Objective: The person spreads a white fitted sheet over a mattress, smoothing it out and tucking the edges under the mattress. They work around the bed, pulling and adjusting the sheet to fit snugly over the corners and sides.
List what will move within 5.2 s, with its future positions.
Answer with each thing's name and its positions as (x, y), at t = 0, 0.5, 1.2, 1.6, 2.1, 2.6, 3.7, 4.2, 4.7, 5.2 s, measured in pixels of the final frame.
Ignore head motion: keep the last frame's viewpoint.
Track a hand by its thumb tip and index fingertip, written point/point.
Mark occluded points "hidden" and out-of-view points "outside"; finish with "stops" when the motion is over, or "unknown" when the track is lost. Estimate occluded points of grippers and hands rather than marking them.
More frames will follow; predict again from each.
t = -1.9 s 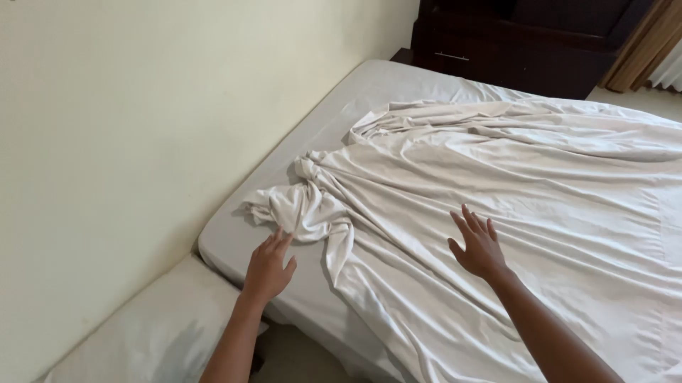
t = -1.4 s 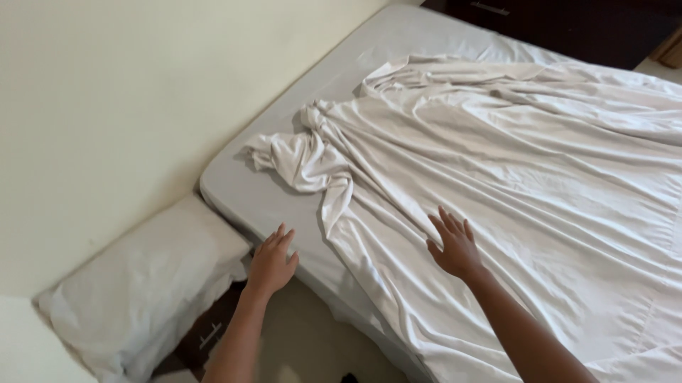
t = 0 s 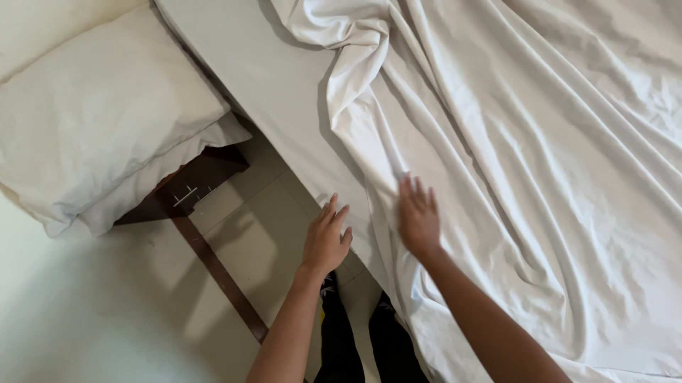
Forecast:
white bed sheet: (533, 138) (526, 180) (508, 197) (517, 245) outside outside outside outside outside outside
left hand: (349, 229)/(347, 207) (351, 236)/(365, 211) (344, 234)/(343, 236) (312, 259)/(308, 262) (238, 287)/(235, 290) (304, 339)/(315, 314) (309, 378)/(320, 358) outside outside outside
right hand: (405, 201)/(403, 177) (387, 225)/(397, 196) (369, 248)/(364, 219) (366, 271)/(354, 237) (367, 298)/(344, 263) (329, 341)/(312, 310) (361, 380)/(345, 355) outside outside outside

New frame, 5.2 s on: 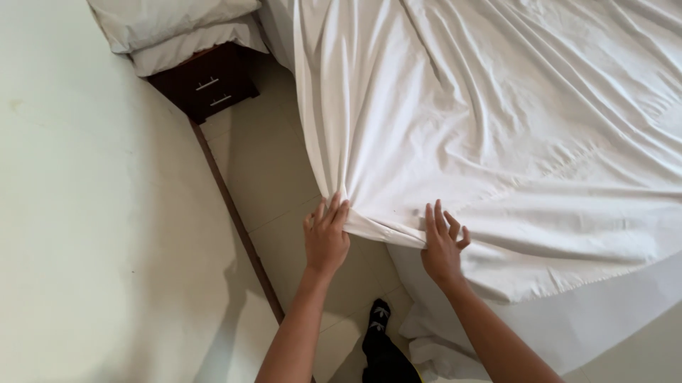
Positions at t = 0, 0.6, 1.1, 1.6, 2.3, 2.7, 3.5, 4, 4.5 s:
white bed sheet: (474, 74) (490, 80) (492, 82) (477, 84) (481, 91) (473, 90) (480, 84) (485, 90) (481, 97)
left hand: (337, 223)/(345, 201) (399, 246)/(403, 219) (370, 240)/(386, 221) (399, 255)/(407, 230) (378, 261)/(396, 241) (372, 270)/(382, 248) (368, 276)/(376, 261) (422, 268)/(418, 239) (420, 260)/(423, 245)
right hand: (437, 248)/(430, 206) (404, 256)/(404, 214) (440, 256)/(437, 231) (415, 268)/(407, 245) (453, 253)/(444, 230) (452, 255)/(446, 231) (465, 259)/(455, 232) (430, 261)/(422, 237) (456, 250)/(451, 232)

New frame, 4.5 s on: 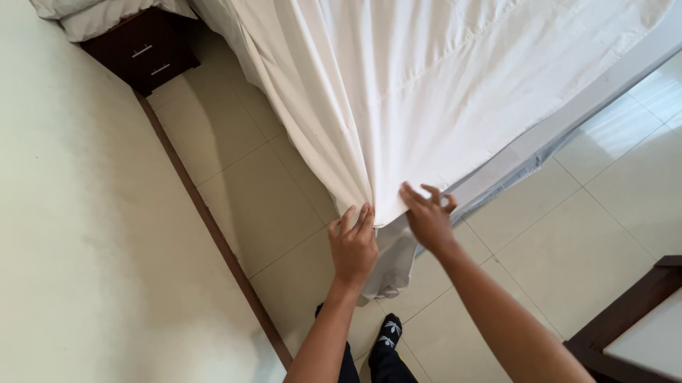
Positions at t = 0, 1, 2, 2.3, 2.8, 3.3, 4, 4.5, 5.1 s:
white bed sheet: (405, 53) (398, 60) outside stops
left hand: (370, 224)/(371, 210) (380, 257)/(373, 247) (400, 305)/(397, 263) (477, 304)/(478, 262) (674, 277)/(677, 230) outside outside outside outside
right hand: (411, 210)/(402, 193) (456, 233)/(452, 211) (619, 350)/(650, 310) outside outside outside outside outside outside

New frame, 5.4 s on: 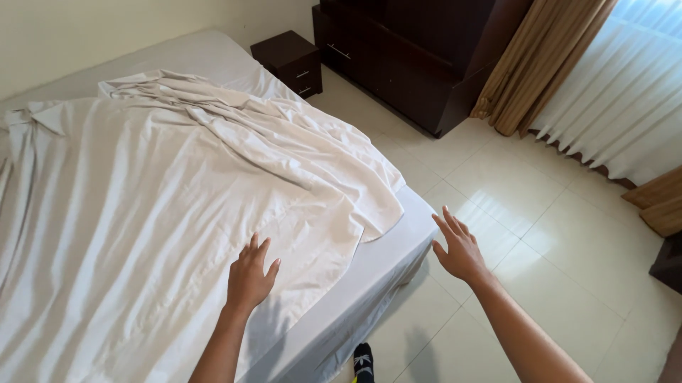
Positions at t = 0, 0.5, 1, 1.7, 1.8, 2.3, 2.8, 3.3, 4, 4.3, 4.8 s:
white bed sheet: (155, 197) (155, 197) (155, 197) (155, 197) (155, 197) (155, 197) (155, 197) (155, 197) (310, 204) (306, 199) (313, 188)
left hand: (277, 261)/(266, 240) (296, 206)/(286, 189) (305, 186)/(290, 175) (357, 196)/(338, 188) (367, 197)/(348, 190) (402, 205)/(382, 200) (406, 198)/(389, 199) (397, 188)/(376, 188) (395, 207)/(379, 206) (395, 206)/(378, 205) (390, 199)/(373, 197)
right hand: (434, 243)/(434, 214) (424, 181)/(421, 158) (407, 139)/(399, 121) (408, 125)/(396, 110) (412, 127)/(400, 111) (430, 132)/(416, 120) (410, 143)/(395, 137) (387, 165)/(372, 159) (380, 174)/(367, 172) (378, 172)/(370, 172) (402, 165)/(393, 164)

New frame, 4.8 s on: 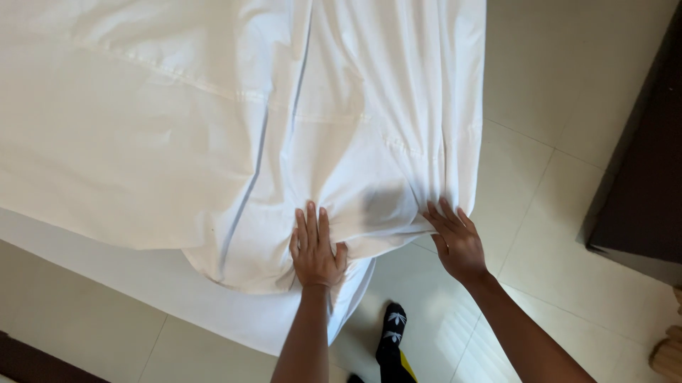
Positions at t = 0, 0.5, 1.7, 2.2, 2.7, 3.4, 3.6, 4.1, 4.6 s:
white bed sheet: (245, 85) (261, 78) (244, 74) (217, 41) outside outside outside outside outside
left hand: (338, 241)/(320, 208) (349, 222)/(334, 188) (355, 221)/(348, 191) (358, 205)/(341, 173) (342, 176)/(327, 142) (324, 134)/(315, 104) (321, 147)/(304, 113) (288, 166)/(283, 134) (253, 204)/(252, 186)
right hand: (435, 232)/(425, 213) (430, 240)/(423, 217) (367, 219)/(369, 197) (367, 201)/(367, 187) (365, 208)/(361, 189) (360, 207)/(356, 188) (359, 207)/(354, 188) (358, 203)/(354, 183) (335, 215)/(329, 196)

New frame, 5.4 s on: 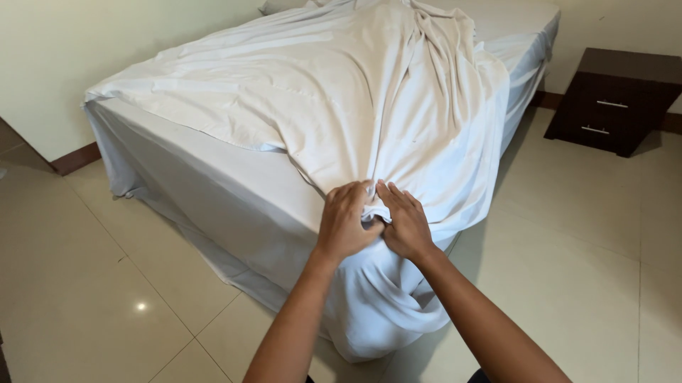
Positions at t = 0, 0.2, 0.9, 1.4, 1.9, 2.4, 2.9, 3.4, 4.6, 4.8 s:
white bed sheet: (330, 85) (338, 85) (334, 100) (333, 98) (322, 95) (324, 102) (324, 103) (339, 105) (347, 109) (349, 107)
left hand: (375, 215)/(371, 185) (337, 200)/(341, 181) (307, 239)/(317, 226) (371, 231)/(363, 190) (368, 228)/(382, 201) (367, 235)/(383, 196) (379, 255)/(398, 249) (427, 300)/(434, 249) (429, 299)/(429, 247) (414, 303)/(430, 248)
right hand: (396, 224)/(379, 183) (396, 221)/(382, 184) (387, 220)/(374, 190) (394, 226)/(375, 191) (432, 209)/(430, 176) (432, 287)/(417, 236) (442, 289)/(435, 237) (462, 302)/(454, 248) (462, 255)/(455, 238) (465, 263)/(459, 243)

